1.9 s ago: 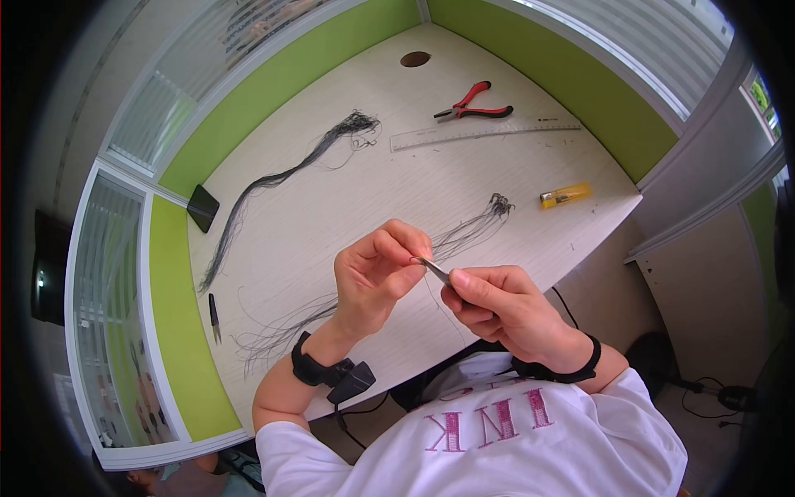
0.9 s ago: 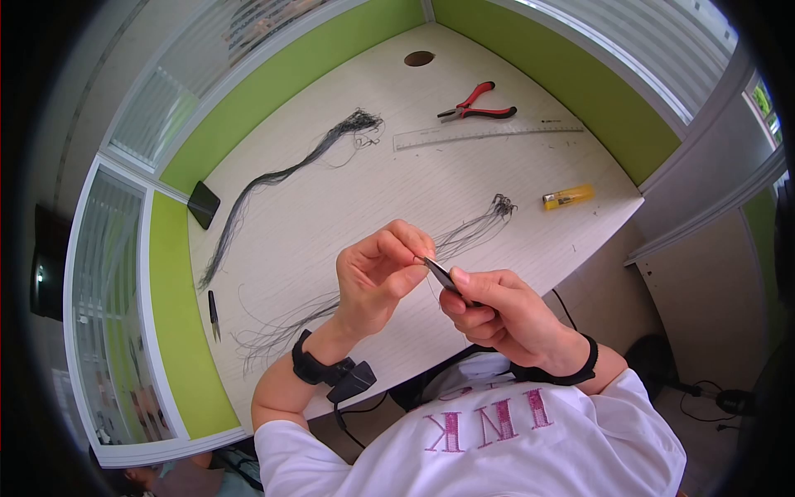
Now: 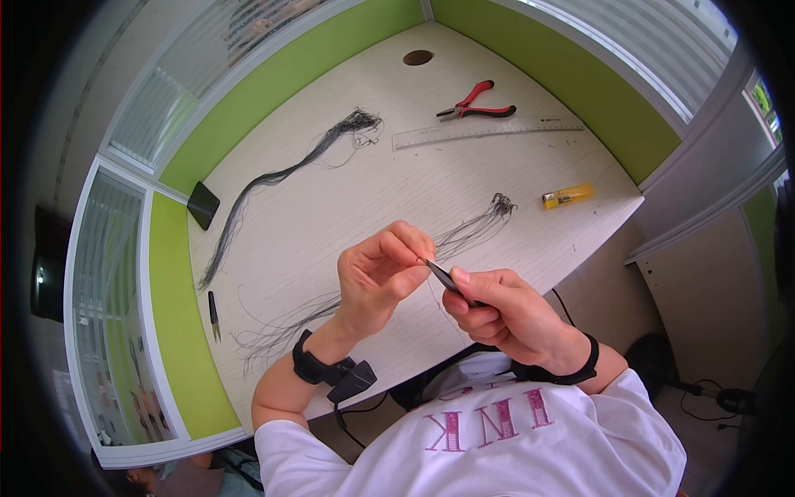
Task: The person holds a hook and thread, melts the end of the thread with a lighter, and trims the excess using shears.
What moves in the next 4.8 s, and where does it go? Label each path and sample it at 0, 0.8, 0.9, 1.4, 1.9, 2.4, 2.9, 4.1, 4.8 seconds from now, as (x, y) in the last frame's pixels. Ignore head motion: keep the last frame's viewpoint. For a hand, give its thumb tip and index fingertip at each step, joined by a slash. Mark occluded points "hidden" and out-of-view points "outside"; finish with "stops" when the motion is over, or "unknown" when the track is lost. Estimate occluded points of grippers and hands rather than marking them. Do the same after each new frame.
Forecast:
black thread shears: (448, 282) (527, 190) (528, 188) (553, 162) stops
yellow lighter: (568, 195) (568, 195) (568, 195) (568, 195) (568, 195) (568, 195) (568, 195) (562, 200) (477, 259)
small fishing hook with thread: (426, 259) (436, 258) (434, 253) (430, 244) (434, 245) (446, 257) (442, 258) (434, 255) (429, 257)
right hand: (460, 264)/(463, 313) (527, 198)/(512, 212) (524, 195)/(526, 201) (556, 173)/(555, 150) (449, 253)/(445, 241) (454, 258)/(458, 251) (454, 259)/(462, 251) (570, 209)/(566, 194) (482, 226)/(490, 273)

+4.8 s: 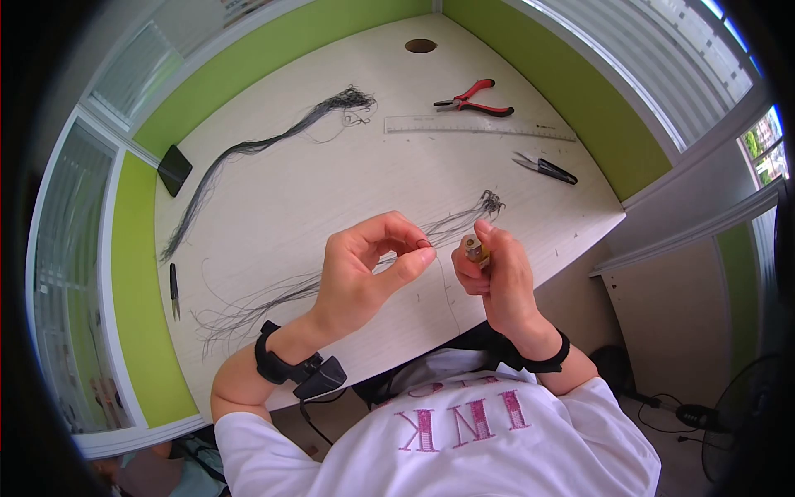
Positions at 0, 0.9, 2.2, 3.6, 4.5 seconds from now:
yellow lighter: (478, 252) (476, 248) (478, 258) (484, 260) (495, 296)
small fishing hook with thread: (427, 245) (435, 252) (438, 257) (439, 259) (447, 277)
left hand: (427, 255)/(426, 251) (431, 263)/(431, 258) (433, 267)/(435, 260) (430, 265)/(442, 264) (436, 281)/(443, 285)
right hand: (482, 219)/(483, 268) (450, 253)/(449, 250) (453, 263)/(450, 250) (452, 263)/(446, 252) (477, 272)/(462, 270)

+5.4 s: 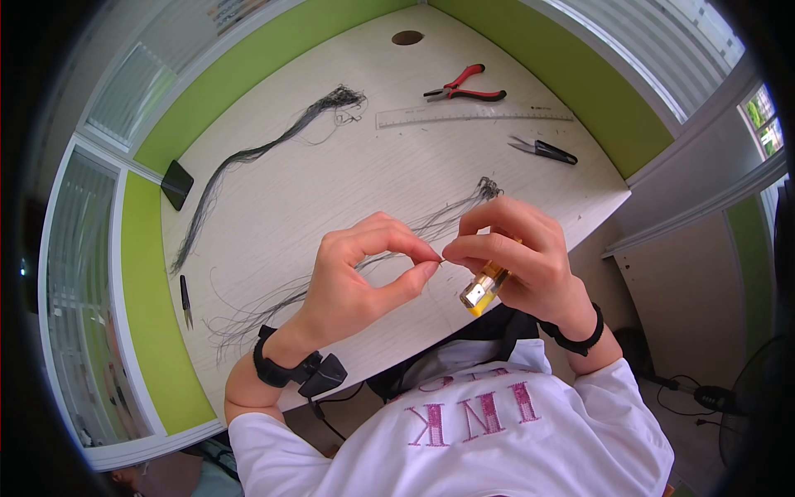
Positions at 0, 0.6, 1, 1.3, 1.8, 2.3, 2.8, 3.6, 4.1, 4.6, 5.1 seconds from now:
yellow lighter: (486, 285) (488, 277) (490, 260) (491, 249) (490, 246) (493, 243) (495, 245) (475, 249) (472, 249) (470, 249) (465, 239)
small fishing hook with thread: (441, 260) (436, 257) (436, 253) (436, 252) (437, 253) (438, 252) (437, 249) stops
right hand: (462, 258)/(461, 248) (452, 260)/(458, 247) (456, 264)/(458, 250) (449, 255)/(457, 251) (446, 252)/(463, 256) (450, 252)/(461, 257) (455, 250)/(454, 243) (456, 254)/(441, 236) (452, 261)/(445, 243) (451, 260)/(443, 241) (447, 252)/(444, 238)

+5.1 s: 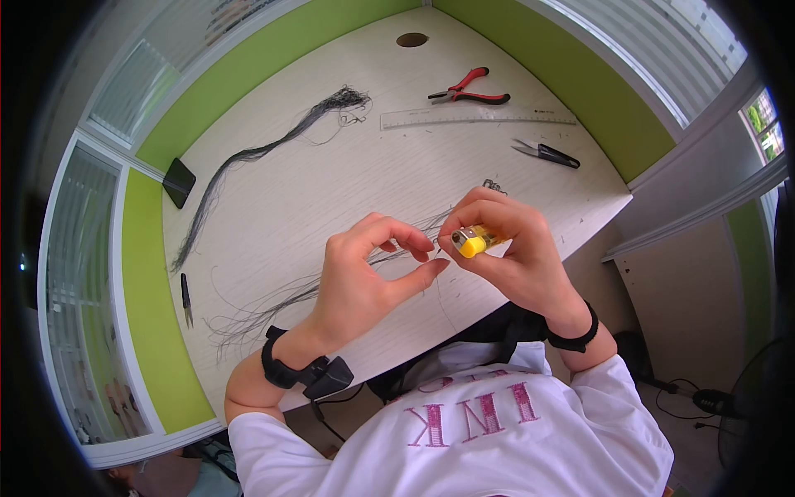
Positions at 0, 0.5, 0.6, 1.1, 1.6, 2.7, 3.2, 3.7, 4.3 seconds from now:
black thread shears: (547, 154) (547, 154) (547, 154) (547, 154) (545, 153) (444, 241) stops
yellow lighter: (473, 241) (493, 226) (504, 211) (532, 200) stops
small fishing hook with thread: (439, 250) (434, 248) (432, 244) (419, 236) (414, 234) (407, 233) stops
left hand: (433, 260)/(425, 251) (431, 260)/(431, 251) (430, 257)/(430, 249) (418, 248)/(421, 242) (408, 246)/(411, 241) (400, 243)/(411, 241) (405, 250)/(410, 244) stops
right hand: (454, 253)/(450, 239) (457, 247)/(456, 232) (477, 224)/(480, 205) (531, 212)/(534, 192) (551, 165)/(555, 142) (429, 249)/(436, 240) (422, 254)/(431, 245) (422, 257)/(433, 248) (421, 257)/(441, 247)

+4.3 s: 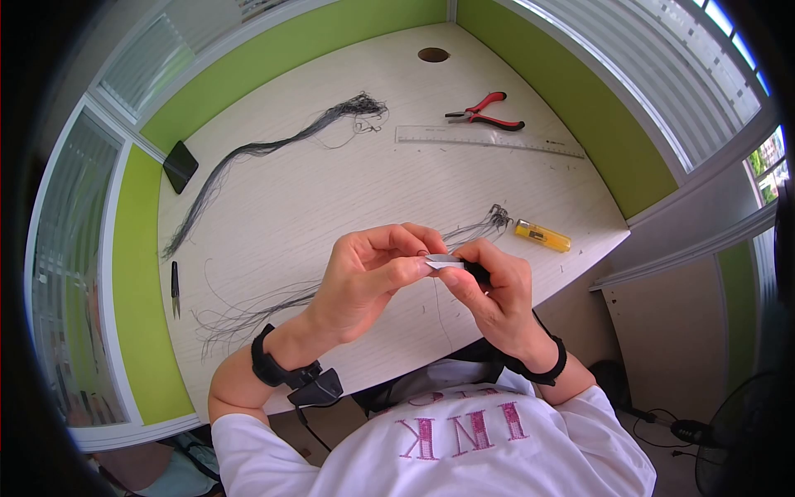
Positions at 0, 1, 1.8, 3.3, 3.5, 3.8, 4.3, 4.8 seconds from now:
black thread shears: (463, 265) (463, 269) (463, 269) (464, 267) (465, 269) (478, 257) (489, 266) (497, 261)
right hand: (435, 277)/(452, 268) (437, 279)/(448, 273) (440, 276)/(445, 275) (445, 271)/(444, 275) (446, 273)/(444, 276) (458, 266)/(452, 263) (443, 272)/(441, 245) (456, 261)/(457, 244)

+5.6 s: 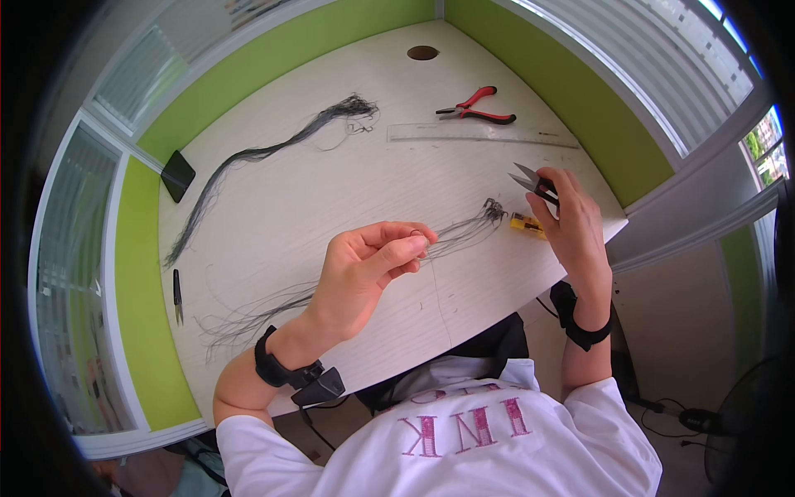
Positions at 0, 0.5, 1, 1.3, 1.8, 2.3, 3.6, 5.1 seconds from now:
black thread shears: (543, 188) (561, 194) stops
yellow lighter: (533, 226) (533, 226) (511, 242) (485, 238) (471, 244) (483, 244) (473, 248) (498, 247)
small fishing hook with thread: (417, 236) (418, 233) (423, 239) (428, 244) (430, 248) (423, 243) (431, 251) (425, 250)
left hand: (413, 244)/(426, 241) (411, 239)/(418, 236) (419, 245)/(424, 243) (422, 248)/(430, 246) (425, 255)/(430, 248) (421, 252)/(424, 245) (425, 262)/(427, 251) (424, 264)/(424, 256)
right hand: (532, 198)/(543, 182) (544, 211)/(551, 193) (525, 233)/(495, 230) (457, 249)/(444, 234) (446, 254)/(438, 243) (495, 225)/(462, 259) (444, 258)/(442, 253) (460, 246)/(466, 234)

